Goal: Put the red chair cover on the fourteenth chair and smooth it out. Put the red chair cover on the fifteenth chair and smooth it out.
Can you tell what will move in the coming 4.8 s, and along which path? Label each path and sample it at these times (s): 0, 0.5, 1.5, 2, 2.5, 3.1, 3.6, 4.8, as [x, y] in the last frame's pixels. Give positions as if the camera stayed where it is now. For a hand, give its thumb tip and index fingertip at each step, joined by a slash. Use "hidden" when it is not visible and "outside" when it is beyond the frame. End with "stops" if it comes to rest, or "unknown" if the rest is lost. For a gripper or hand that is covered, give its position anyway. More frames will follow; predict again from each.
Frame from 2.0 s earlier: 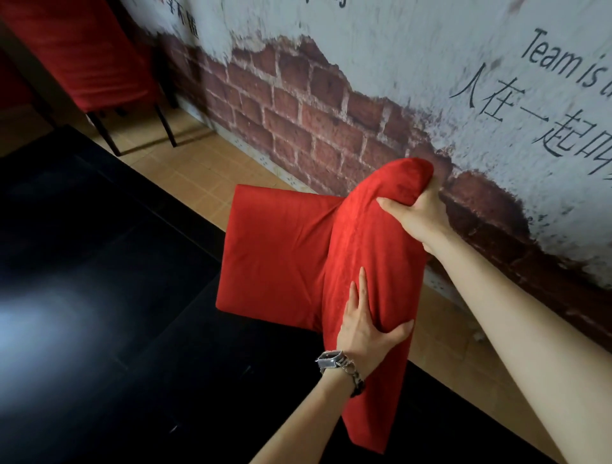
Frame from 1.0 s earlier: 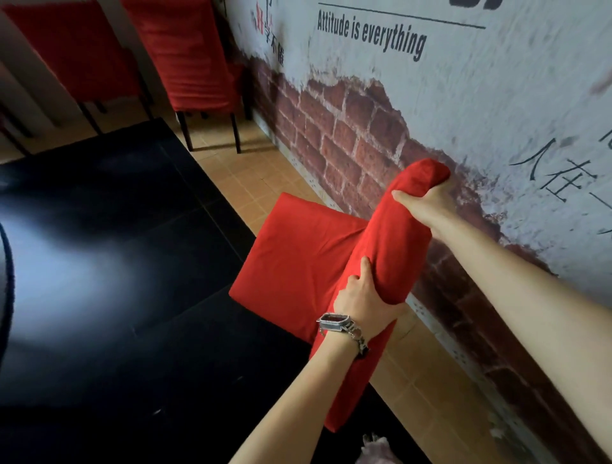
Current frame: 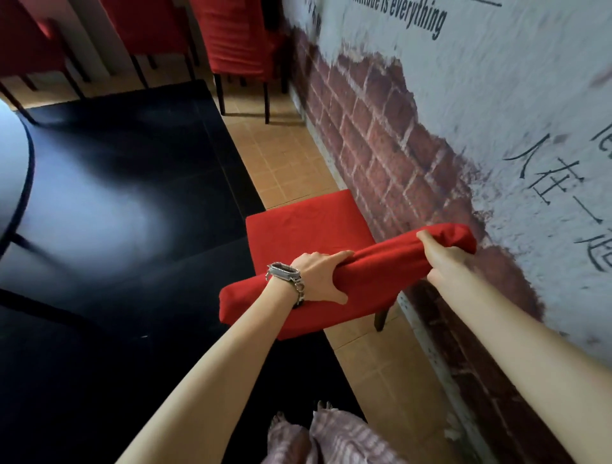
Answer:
red-covered dining chair: [349, 268] [331, 295] [290, 289] [274, 280] [278, 270] [280, 265] [309, 272] [309, 272]
left hand: [347, 296]/[353, 247] [351, 297]/[331, 282] [245, 338]/[238, 338] [259, 327]/[257, 314] [275, 292]/[271, 286] [245, 288]/[232, 266] [43, 246]/[53, 252] outside/[7, 138]
right hand: [420, 231]/[459, 259] [441, 289]/[470, 322] [348, 222]/[388, 229] [301, 214]/[340, 191] [305, 228]/[315, 206] [283, 252]/[288, 235] [132, 242]/[132, 240] [64, 143]/[58, 145]

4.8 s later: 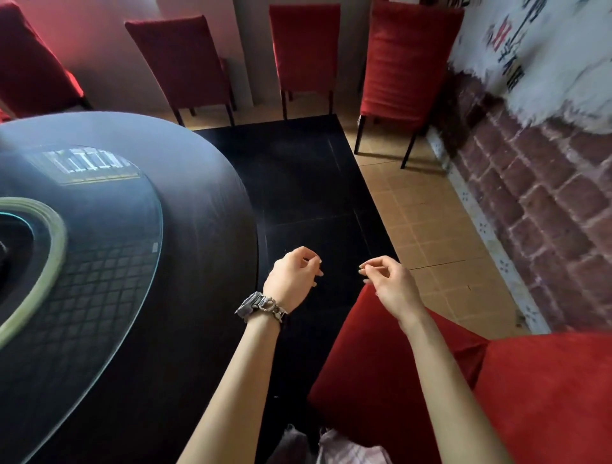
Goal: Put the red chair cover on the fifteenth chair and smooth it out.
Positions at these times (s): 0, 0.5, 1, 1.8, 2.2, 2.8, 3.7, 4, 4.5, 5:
red-covered dining chair: [404, 78] [404, 78] [404, 78] [404, 78] [404, 78] [404, 78] [404, 78] [404, 85] [401, 91] [400, 98]
left hand: [314, 255]/[322, 260] [301, 212]/[308, 217] [299, 147]/[305, 151] [345, 74]/[351, 78] [340, 52]/[344, 54] [377, 35]/[377, 41] [400, 0]/outside outside outside/[390, 6] [388, 7]/[378, 20]
right hand: [367, 265]/[359, 266] [353, 236]/[346, 239] [340, 158]/[336, 162] [371, 89]/[368, 91] [364, 66]/[362, 70] [403, 41]/[402, 45] [411, 6]/[411, 4] [418, 1]/outside [430, 2]/[438, 17] [448, 17]/[449, 27]

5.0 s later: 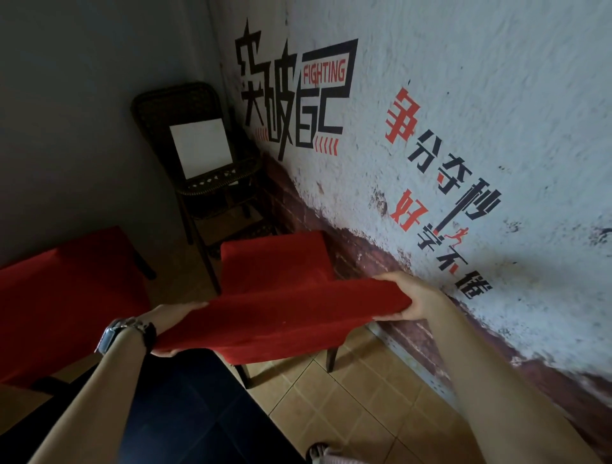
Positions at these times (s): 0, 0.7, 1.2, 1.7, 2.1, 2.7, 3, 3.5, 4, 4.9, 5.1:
red-covered dining chair: [285, 306] [284, 334] [276, 366] [275, 394] [274, 403] [279, 418] [283, 427] [298, 449] [296, 441] outside outside
left hand: [213, 303]/[198, 323] [194, 379]/[191, 392] outside outside outside outside outside outside outside outside outside
right hand: [369, 283]/[373, 290] [388, 344]/[381, 339] [392, 422]/[381, 403] outside outside outside outside outside outside outside outside

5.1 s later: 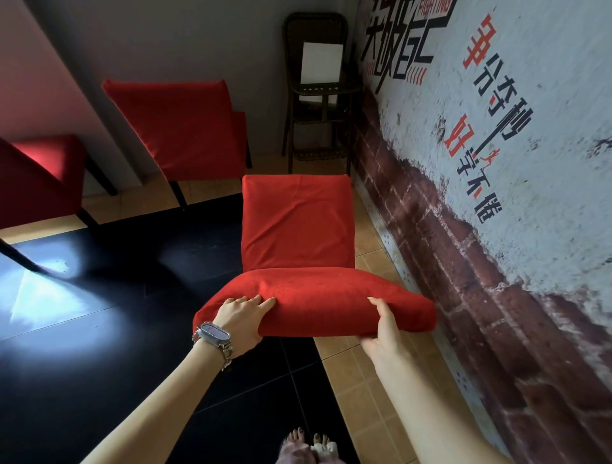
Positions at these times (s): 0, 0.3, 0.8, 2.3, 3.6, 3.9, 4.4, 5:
red-covered dining chair: [304, 279] [305, 294] [313, 295] [309, 230] [330, 238] [332, 220] [329, 181] [318, 189]
left hand: [261, 327]/[275, 290] [265, 340]/[280, 303] [303, 349]/[309, 317] [282, 240]/[262, 220] [220, 250]/[233, 253] [206, 275]/[231, 260] [206, 230]/[219, 220] [186, 273]/[215, 262]
right hand: [362, 297]/[366, 299] [370, 309]/[375, 311] [396, 290]/[400, 293] [328, 228]/[323, 201] [397, 173]/[388, 180] [396, 165]/[390, 172] [375, 126]/[379, 130] [337, 110]/[344, 115]

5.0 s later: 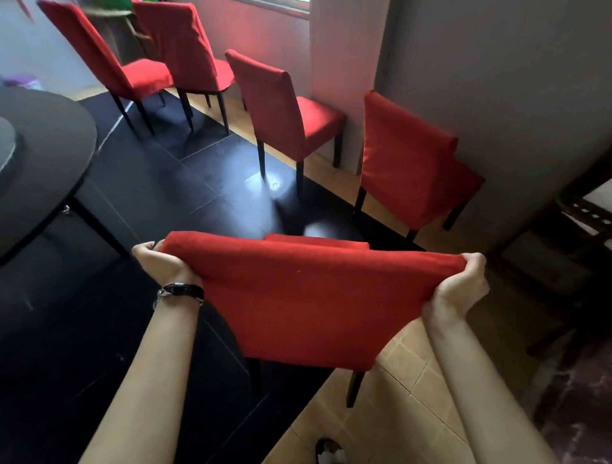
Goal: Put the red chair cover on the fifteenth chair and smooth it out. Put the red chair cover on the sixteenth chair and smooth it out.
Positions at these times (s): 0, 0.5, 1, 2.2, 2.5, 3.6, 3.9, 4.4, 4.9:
red-covered dining chair: [311, 297] [224, 326] [192, 351] [200, 348] [200, 354] [209, 368] [206, 370] [193, 372] [165, 367]
left hand: [152, 240]/[162, 252] outside outside [3, 463]/outside outside outside outside outside [161, 356]/[137, 331]
right hand: [463, 251]/[457, 265] [319, 245]/[318, 263] [271, 275]/[274, 293] [140, 459]/[137, 390] [153, 447]/[150, 391] [268, 304]/[285, 289] [273, 300]/[292, 296] [250, 278]/[263, 274] [271, 281]/[276, 267]

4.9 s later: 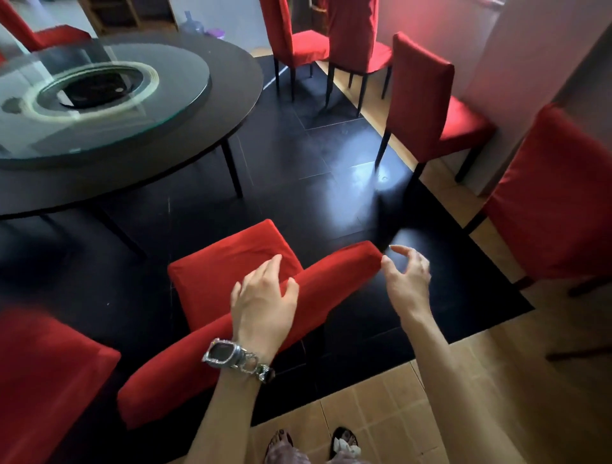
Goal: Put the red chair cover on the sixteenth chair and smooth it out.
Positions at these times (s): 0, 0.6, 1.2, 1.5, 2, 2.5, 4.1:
red-covered dining chair: [555, 201] [555, 201] [555, 201] [555, 201] [555, 201] [555, 201] [539, 207]
left hand: [289, 273]/[275, 248] [483, 242]/[477, 215] [525, 157]/[525, 141] [552, 144]/[554, 130] [571, 125]/[571, 114] [595, 142]/[606, 113] unknown
right hand: [386, 256]/[392, 245] [559, 284]/[548, 278] [573, 194]/[570, 191] [593, 187]/[593, 184] outside [605, 159]/outside outside

